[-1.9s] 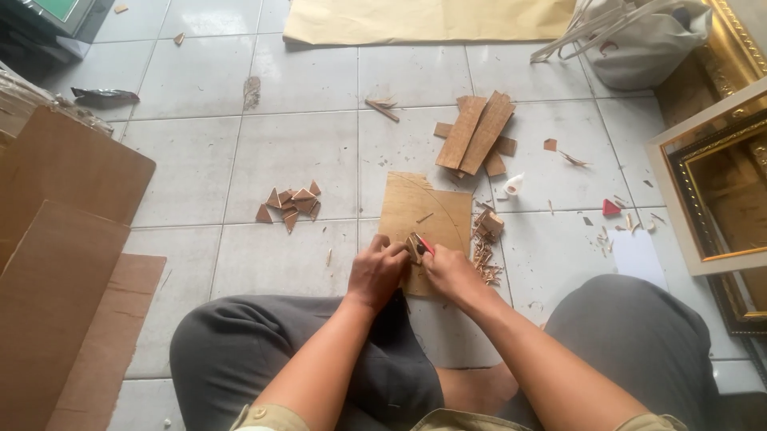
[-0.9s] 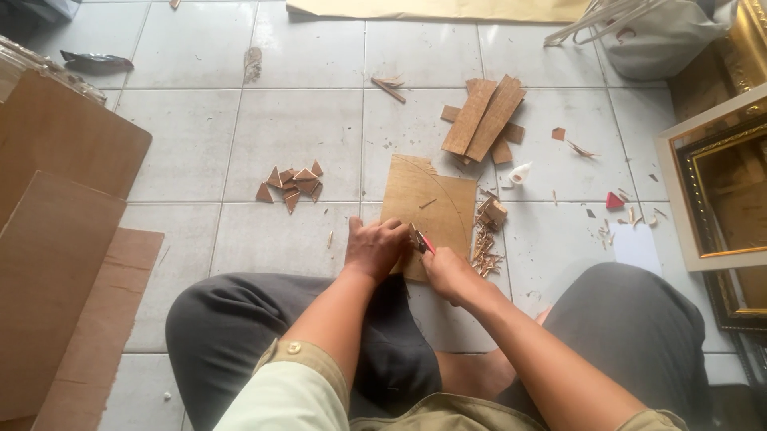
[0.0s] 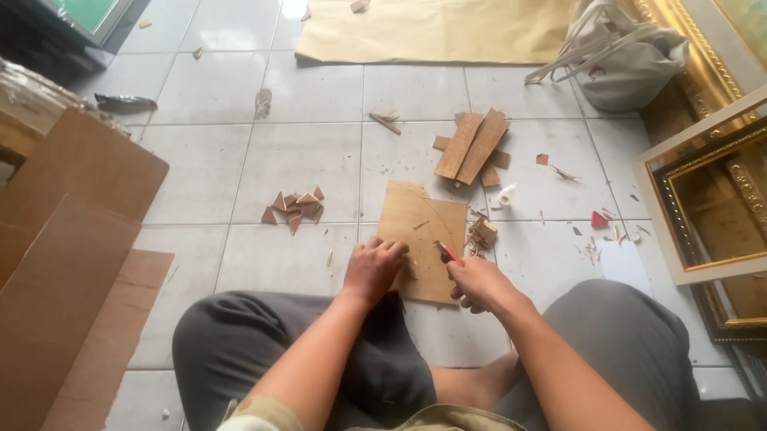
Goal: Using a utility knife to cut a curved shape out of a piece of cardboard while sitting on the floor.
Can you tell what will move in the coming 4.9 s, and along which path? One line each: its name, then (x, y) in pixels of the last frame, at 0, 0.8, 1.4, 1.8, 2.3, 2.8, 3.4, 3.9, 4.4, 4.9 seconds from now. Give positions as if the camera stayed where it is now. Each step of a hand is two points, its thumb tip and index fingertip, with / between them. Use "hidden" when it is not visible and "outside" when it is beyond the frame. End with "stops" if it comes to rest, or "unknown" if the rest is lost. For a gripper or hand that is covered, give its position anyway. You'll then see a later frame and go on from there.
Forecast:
red utility knife: (448, 254) (486, 239) (492, 233) (502, 237) (497, 242) (444, 249) (425, 265) (417, 269) stops
small triangular wood piece: (404, 261) (393, 247) (399, 250) (401, 250) (405, 247) (418, 269) (398, 257) stops
left hand: (399, 258)/(401, 254) (391, 252)/(395, 248) (397, 257)/(399, 252) (398, 258)/(402, 252) (406, 255)/(405, 246) (413, 264)/(415, 239) (389, 253)/(401, 268) stops
right hand: (455, 268)/(455, 279) (480, 252)/(487, 241) (487, 241)/(496, 235) (491, 245)/(507, 235) (483, 253)/(496, 246) (426, 264)/(430, 247) (423, 276)/(427, 265) (414, 272)/(428, 283) stops

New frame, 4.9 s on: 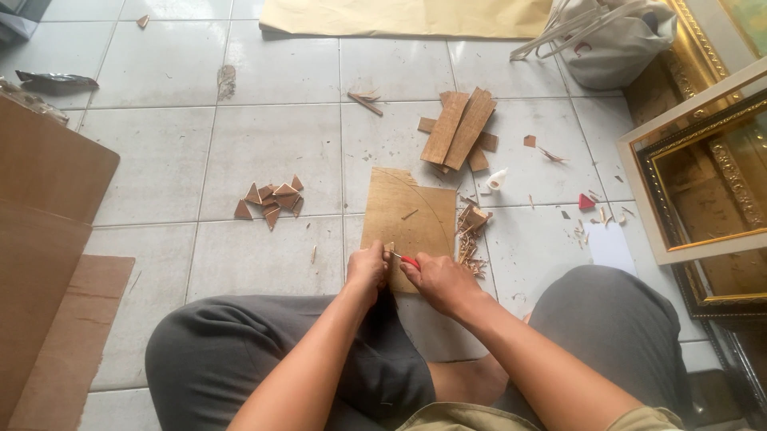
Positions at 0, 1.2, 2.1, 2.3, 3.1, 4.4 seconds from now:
red utility knife: (409, 261) (438, 231) (438, 230) (442, 231) (412, 257) (412, 265)
small triangular wood piece: (388, 250) (408, 242) (411, 248) (404, 240) (384, 251) (388, 254)
left hand: (382, 249)/(389, 258) (414, 237)/(411, 251) (425, 260)/(420, 257) (410, 250)/(398, 247) (379, 245)/(384, 254) (384, 247)/(383, 253)
right hand: (406, 264)/(421, 278) (417, 245)/(427, 245) (417, 242)/(420, 244) (421, 237)/(424, 241) (410, 257)/(410, 276) (404, 265)/(419, 282)

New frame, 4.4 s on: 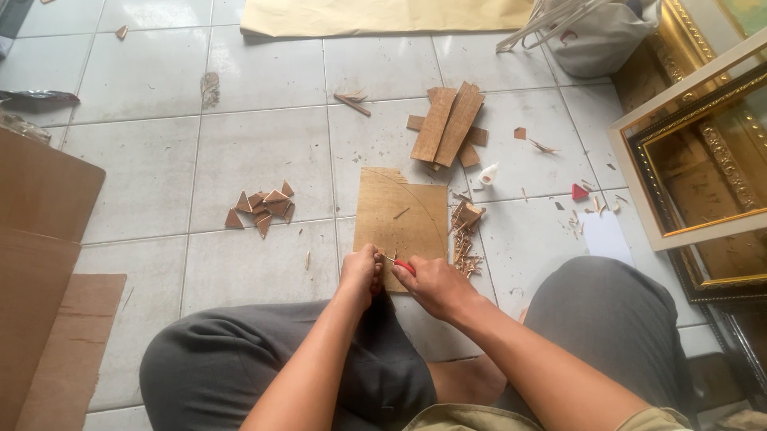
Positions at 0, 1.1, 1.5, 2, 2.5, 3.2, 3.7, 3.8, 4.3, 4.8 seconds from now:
red utility knife: (404, 267) (401, 264) (401, 265) (399, 264) (398, 263) (396, 259) (396, 257) (394, 257) (423, 253) (438, 228)
small triangular wood piece: (380, 257) (380, 257) (378, 256) (377, 255) (379, 258) (377, 255) (378, 253) (379, 254) (380, 252) (394, 248)
left hand: (375, 250)/(375, 257) (375, 251)/(378, 259) (375, 253)/(379, 259) (373, 251)/(378, 259) (375, 254)/(380, 260) (374, 252)/(381, 260) (375, 252)/(383, 261) (375, 252)/(383, 261) (373, 247)/(381, 260) (390, 245)/(403, 263)
right hand: (396, 268)/(412, 283) (396, 268)/(412, 284) (392, 265)/(411, 286) (392, 265)/(409, 287) (391, 264)/(405, 282) (392, 257)/(408, 279) (389, 259)/(405, 275) (390, 255)/(405, 274) (421, 253)/(429, 279) (424, 233)/(423, 246)

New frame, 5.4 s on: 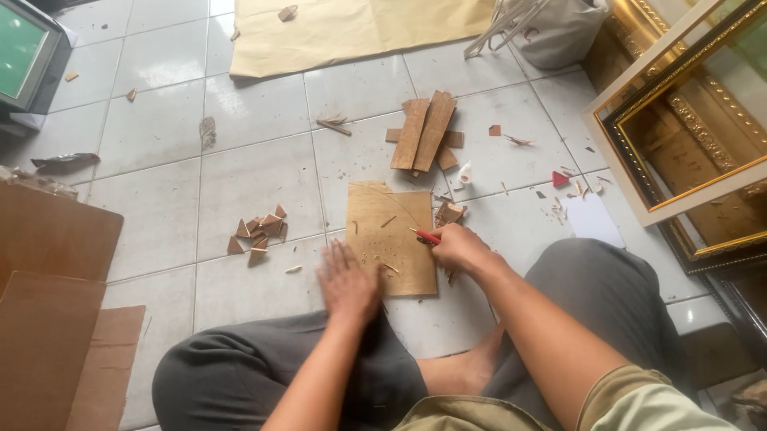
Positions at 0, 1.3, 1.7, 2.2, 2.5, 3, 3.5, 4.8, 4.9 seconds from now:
red utility knife: (428, 237) (437, 229) (429, 225) (423, 222) (417, 221) (404, 232) (388, 236) (403, 224) (405, 218)
long brown wood strip: (410, 134) (410, 134) (416, 148) (344, 241) (361, 244) (358, 252) (357, 253) (364, 265) (361, 262)
left hand: (380, 261)/(345, 245) (403, 182)/(389, 177) (415, 177)/(399, 171) (308, 272)/(307, 245) (324, 277)/(322, 240) (374, 255)/(373, 243) (376, 251)/(370, 247) (368, 249)/(375, 254) (374, 248)/(378, 251)
right hand: (436, 256)/(424, 254) (428, 252)/(425, 244) (427, 259)/(428, 238) (418, 245)/(419, 224) (406, 223)/(415, 226) (393, 235)/(400, 254) (384, 241)/(399, 252) (392, 250)/(393, 247) (393, 241)/(392, 238)

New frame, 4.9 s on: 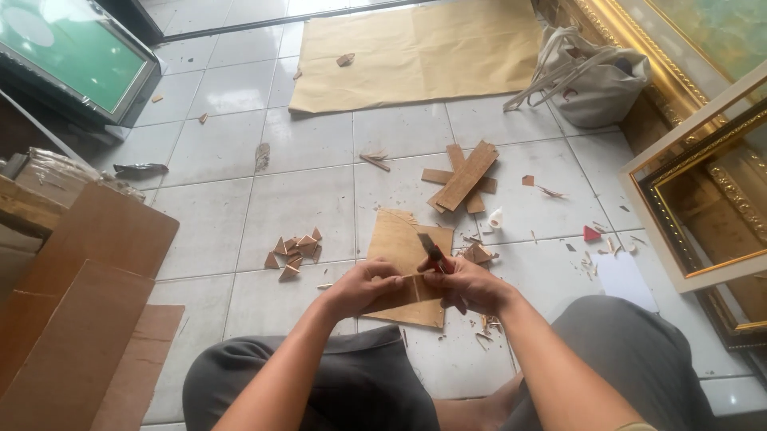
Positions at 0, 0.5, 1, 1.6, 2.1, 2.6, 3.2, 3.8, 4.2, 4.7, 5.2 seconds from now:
red utility knife: (437, 256) (426, 264) (455, 247) (451, 249) (425, 275) (416, 277) (415, 277) (436, 276) (433, 278) (409, 268) (407, 272)
long brown wood strip: (391, 293) (379, 295) (375, 283) (340, 299) (326, 300) stops
small square wood piece: hidden hidden (437, 259) (428, 255) (397, 272) (402, 275) (402, 273) (393, 267) (400, 277) (399, 273) (394, 272)
left hand: (404, 281)/(408, 284) (407, 277)/(397, 280) (410, 252)/(404, 268) (383, 272)/(373, 260) (394, 278)/(394, 272) (392, 275)/(396, 277) (390, 274)/(396, 273) (389, 273)/(391, 273) (401, 288)/(396, 242) (389, 277)/(389, 279) (392, 277)/(393, 278)
right hand: (424, 277)/(423, 274) (419, 284)/(422, 281) (430, 254)/(434, 252) (433, 249)/(438, 253) (416, 280)/(421, 284) (410, 279)/(425, 295) (412, 279)/(428, 294) (426, 280)/(435, 302) (428, 282)/(431, 306) (405, 271)/(414, 287) (404, 278)/(419, 287)

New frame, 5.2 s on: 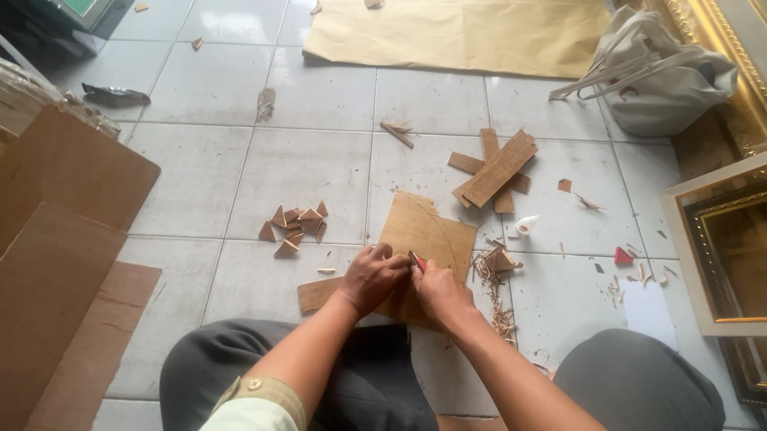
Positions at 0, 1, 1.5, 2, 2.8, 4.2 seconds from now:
red utility knife: (419, 262) (425, 278) (437, 299) (452, 262) (424, 253) (459, 265)
small square wood piece: (406, 263) (415, 265) (417, 266) (415, 256) (416, 254) (425, 257)
left hand: (403, 268)/(405, 269) (401, 266)/(398, 262) (399, 266)/(401, 262) (400, 253)/(401, 237) (405, 260)/(406, 260) (413, 270)/(419, 249)
right hand: (415, 270)/(430, 279) (418, 281)/(428, 299) (430, 303)/(439, 323) (451, 266)/(446, 289) (417, 257)/(428, 273) (458, 269)/(464, 291)

